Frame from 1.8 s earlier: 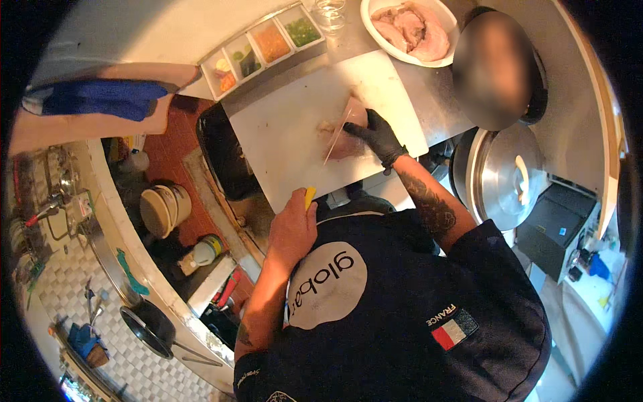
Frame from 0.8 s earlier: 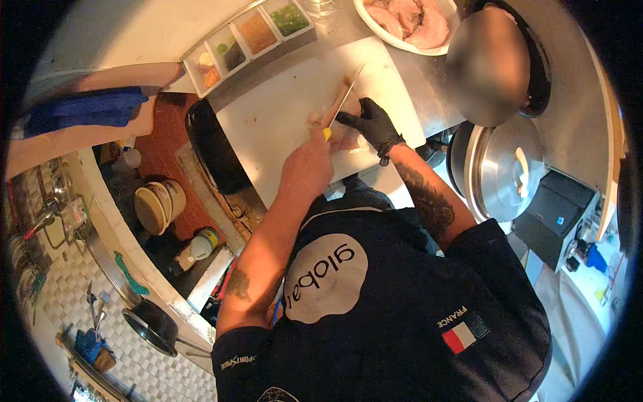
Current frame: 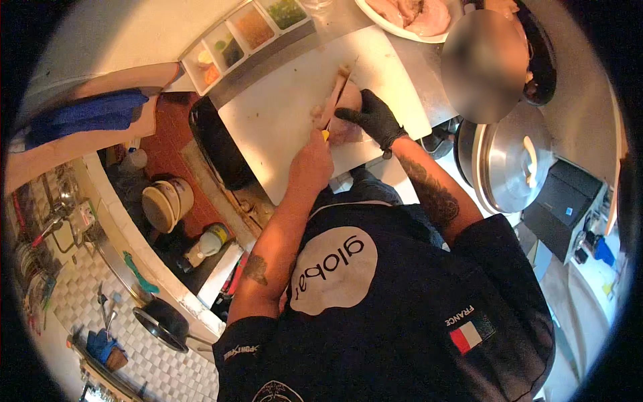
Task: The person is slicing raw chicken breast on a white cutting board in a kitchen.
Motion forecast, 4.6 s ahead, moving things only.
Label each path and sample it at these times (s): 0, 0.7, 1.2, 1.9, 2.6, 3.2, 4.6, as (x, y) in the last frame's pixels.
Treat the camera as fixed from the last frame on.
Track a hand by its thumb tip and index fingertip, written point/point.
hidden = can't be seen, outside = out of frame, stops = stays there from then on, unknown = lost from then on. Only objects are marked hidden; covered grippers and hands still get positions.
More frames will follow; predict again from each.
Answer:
yellow-handled knife: (333, 116) (285, 146) (318, 158) (333, 118) (329, 138) (331, 134) (341, 159)
small raw chicken breast chunk: (345, 115) (344, 117) (347, 115) (345, 114) (348, 119) (349, 118) (372, 118)
left hand: (326, 149)/(315, 142) (282, 177)/(271, 175) (314, 191)/(303, 188) (328, 149)/(317, 144) (325, 168)/(313, 158) (326, 162)/(314, 155) (336, 192)/(324, 190)
right hand: (339, 114)/(354, 102) (348, 112)/(353, 96) (348, 109)/(354, 97) (341, 109)/(350, 99) (343, 115)/(354, 104) (339, 119)/(353, 93) (371, 115)/(379, 102)

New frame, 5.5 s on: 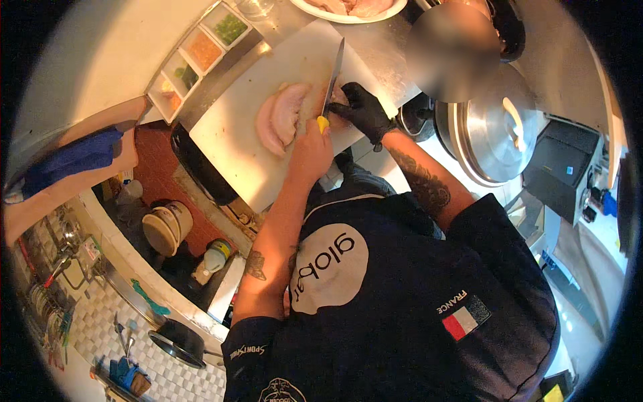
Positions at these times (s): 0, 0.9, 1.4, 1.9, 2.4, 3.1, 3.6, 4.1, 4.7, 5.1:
yellow-handled knife: (328, 100) (234, 137) (247, 176) (264, 146) (252, 118) (246, 142) (301, 139) (252, 76) (180, 161) (232, 62)
small raw chicken breast chunk: (337, 105) (342, 104) (340, 91) (351, 93) (345, 95) (337, 98) (328, 97) outside hidden hidden
curved raw chicken slice: (266, 126) (266, 126) (266, 126) (279, 115) (267, 76) outside outside hidden hidden hidden
wide raw chicken slice: (287, 111) (287, 111) (287, 111) (293, 101) (282, 66) outside outside hidden hidden hidden
short raw chicken slice: hidden (318, 103) (318, 103) (318, 103) (318, 103) (318, 103) (322, 100) outside hidden hidden
large raw chicken breast: hidden hidden hidden hidden hidden hidden hidden hidden outside (453, 4)
left hand: (328, 131)/(317, 128) (226, 166)/(226, 169) (242, 198)/(248, 206) (257, 159)/(257, 166) (241, 135)/(234, 146) (236, 164)/(238, 171) (293, 154)/(285, 166) (235, 101)/(230, 115) (148, 211)/(135, 203) (201, 117)/(202, 114)
right hand: (331, 106)/(342, 92) (345, 103)/(349, 84) (333, 99)/(343, 78) (282, 115)/(303, 76) (271, 85)/(283, 40) (342, 94)/(352, 66) (321, 117)/(329, 74) outside (429, 11)/outside (470, 18)/(486, 2)

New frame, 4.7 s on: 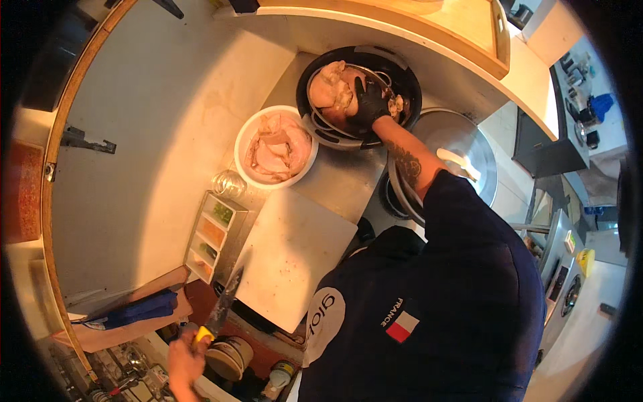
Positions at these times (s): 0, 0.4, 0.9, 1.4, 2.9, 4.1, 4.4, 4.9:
yellow-handled knife: (220, 311) (228, 251) (338, 139) (356, 129) (326, 126) (257, 260) (274, 298) (265, 315)
large raw chicken breast: (347, 95) (360, 98) (358, 100) (364, 107) (361, 93) (293, 184) (288, 244) (291, 254)
left hand: (207, 341)/(197, 337) (223, 287)/(223, 284) (331, 162)/(331, 164) (344, 150)/(344, 149) (313, 147)/(314, 156) (255, 295)/(255, 283) (275, 321)/(275, 315) (274, 337)/(274, 334)
right hand: (347, 119)/(357, 79) (377, 99)/(380, 71) (379, 99)/(378, 88) (371, 94)/(369, 76) unknown

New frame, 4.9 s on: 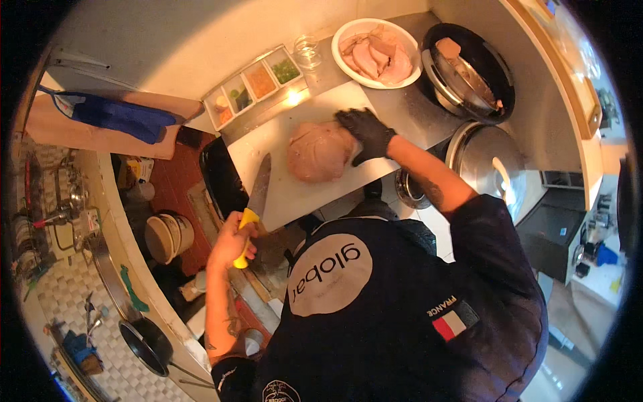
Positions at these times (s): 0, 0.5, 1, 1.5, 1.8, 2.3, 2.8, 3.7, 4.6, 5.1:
yellow-handled knife: (257, 195) (304, 194) (309, 176) (309, 206) (319, 178) (314, 198) (314, 181) (328, 169) (329, 186) (335, 180)
large raw chicken breast: (320, 152) (299, 160) (294, 161) stops
raw chicken breast end piece: hidden hidden hidden hidden (335, 151) (368, 126) (368, 122) (348, 140) (357, 142) (360, 143)
left hand: (253, 225)/(252, 222) (308, 223)/(297, 223) (314, 203)/(305, 205) (314, 230)/(305, 232) (324, 202)/(315, 205) (310, 228)/(302, 226) (316, 212)/(310, 215) (331, 194)/(323, 195) (328, 214)/(318, 216) (334, 208)/(324, 209)
right hand: (357, 160)/(338, 116) (330, 181)/(324, 143) (327, 182)/(323, 150) (323, 176)/(322, 146) (326, 173)/(321, 135) (361, 136)/(351, 129) (355, 139)/(356, 110) (344, 163)/(344, 138) (355, 167)/(356, 146) (351, 170)/(351, 149)

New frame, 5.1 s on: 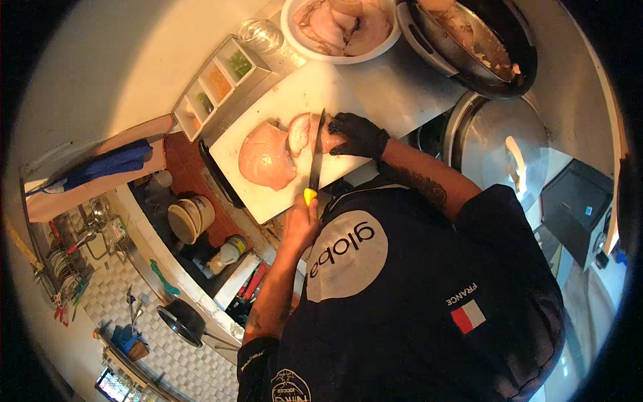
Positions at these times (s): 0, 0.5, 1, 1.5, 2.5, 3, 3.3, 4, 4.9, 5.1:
yellow-handled knife: (315, 169) (273, 157) (243, 194) (246, 202) (247, 213) (259, 196) (268, 188) (272, 191) (296, 219) (287, 220)
large raw chicken breast: (266, 156) (266, 156) (266, 156) (266, 156) (266, 156) (271, 157) (282, 145) (285, 143) (297, 132) (316, 124)
raw chicken breast end piece: (330, 134) (327, 119) (327, 20) (336, 20) (336, 20) hidden hidden hidden hidden hidden
small pale chicken slice: (298, 134) (298, 134) (298, 134) (298, 134) (298, 65) hidden hidden hidden hidden hidden
small raw chicken strip: (313, 134) (313, 134) (313, 134) (310, 108) hidden hidden hidden hidden hidden hidden
left hand: (316, 201)/(308, 200) (285, 191)/(285, 189) (267, 218)/(275, 219) (270, 223)/(276, 222) (275, 231)/(279, 230) (273, 216)/(272, 217) (282, 214)/(279, 212) (285, 214)/(282, 211) (301, 248)/(296, 243) (294, 240)/(290, 234)
right hand: (333, 153)/(332, 129) (331, 129)/(320, 110) (319, 78)/(316, 34) (321, 115)/(309, 105) (309, 72)/(307, 55) (279, 134)/(272, 95) (281, 128)/(291, 96) (287, 121)/(289, 100) (270, 135)/(282, 106) (301, 110)/(314, 99)

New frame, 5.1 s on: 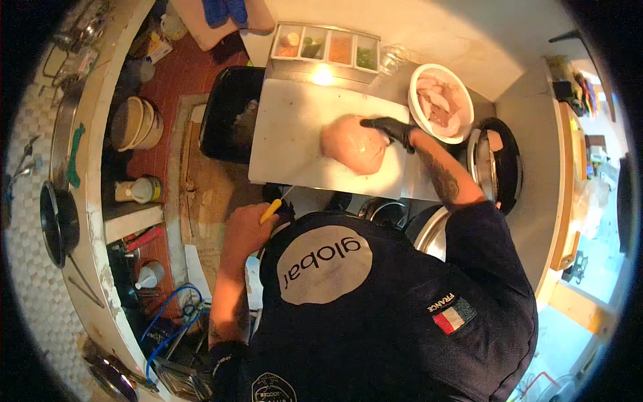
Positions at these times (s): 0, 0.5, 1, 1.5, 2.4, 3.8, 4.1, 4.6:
yellow-handled knife: (284, 195) (313, 140) (306, 166) (314, 163) (338, 138) (249, 143) (275, 145) (265, 160)
thin raw chicken slice: hidden hidden hidden hidden hidden (318, 142) (320, 143) (437, 88)
left hand: (278, 217)/(272, 210) (297, 165)/(288, 160) (293, 192)/(286, 179) (295, 194)/(289, 180) (324, 162)/(314, 157) (234, 167)/(229, 165) (266, 176)/(265, 183) (261, 188)/(255, 185)
right hand: (363, 126)/(364, 128) (369, 154)/(351, 162) (351, 149)/(380, 131) (347, 151)/(372, 130) (340, 156)/(363, 134) (328, 141)/(331, 114) (329, 142)/(320, 128) (443, 85)/(453, 82)

